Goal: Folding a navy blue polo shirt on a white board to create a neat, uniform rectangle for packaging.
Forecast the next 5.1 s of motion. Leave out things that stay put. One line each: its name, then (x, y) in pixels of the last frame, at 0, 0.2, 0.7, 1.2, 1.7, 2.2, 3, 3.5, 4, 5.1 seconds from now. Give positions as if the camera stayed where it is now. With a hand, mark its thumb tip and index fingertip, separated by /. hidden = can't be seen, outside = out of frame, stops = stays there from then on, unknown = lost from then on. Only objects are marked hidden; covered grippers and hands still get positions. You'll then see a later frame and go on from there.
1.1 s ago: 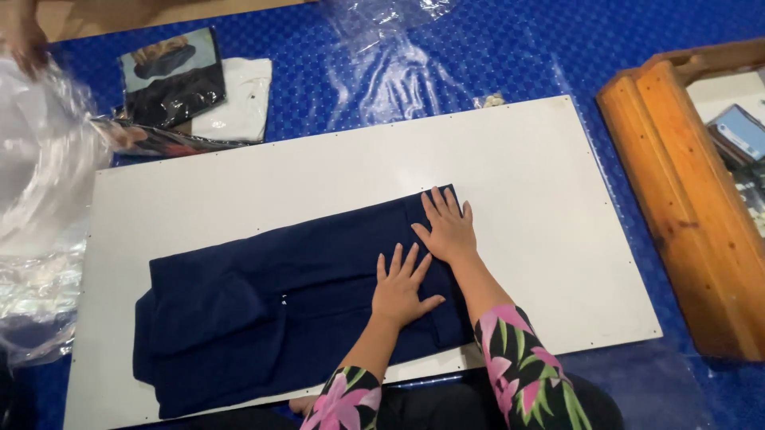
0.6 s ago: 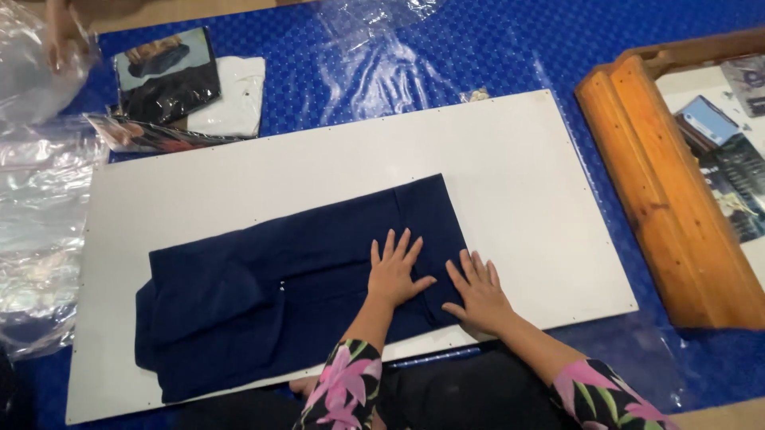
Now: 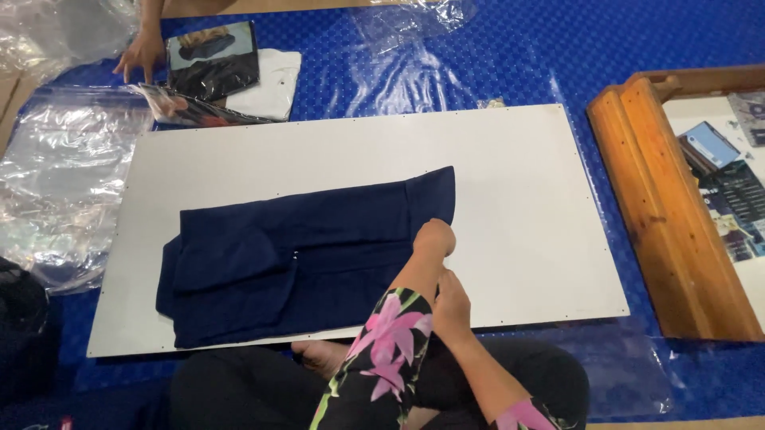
navy blue polo shirt: (311, 260) (328, 257) (368, 237) (364, 237) (363, 238) (362, 245) (345, 269) (342, 258) (353, 251) (355, 262)
left hand: (443, 243)/(432, 231) (450, 224)/(451, 206) (322, 233)/(313, 222) (363, 281)/(339, 274) (275, 260)/(281, 276) (274, 284)/(269, 273) (256, 289)/(263, 278) (248, 220)/(230, 207) (295, 287)/(289, 291) (279, 222)/(280, 230)
right hand: (430, 285)/(435, 272) (401, 317)/(414, 284) (381, 326)/(398, 315) (433, 262)/(435, 247) (399, 303)/(414, 308) (400, 327)/(415, 315) (431, 287)/(434, 277) (424, 194)/(448, 176) (420, 267)/(428, 271) (413, 195)/(417, 206)

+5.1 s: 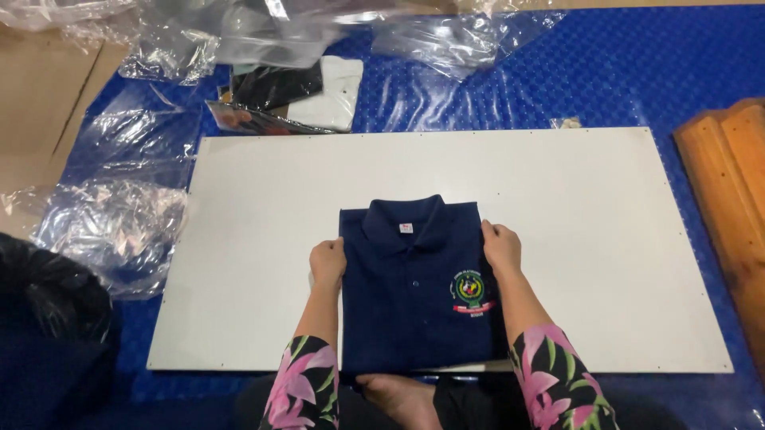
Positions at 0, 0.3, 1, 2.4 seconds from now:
navy blue polo shirt: (417, 287) (416, 285) (413, 280) (238, 199)
left hand: (339, 238)/(337, 246) (333, 221)/(337, 227) (369, 237)/(360, 214) (288, 244)/(256, 230)
right hand: (485, 220)/(484, 231) (482, 209)/(480, 217) (452, 227)/(454, 212) (333, 232)/(340, 209)

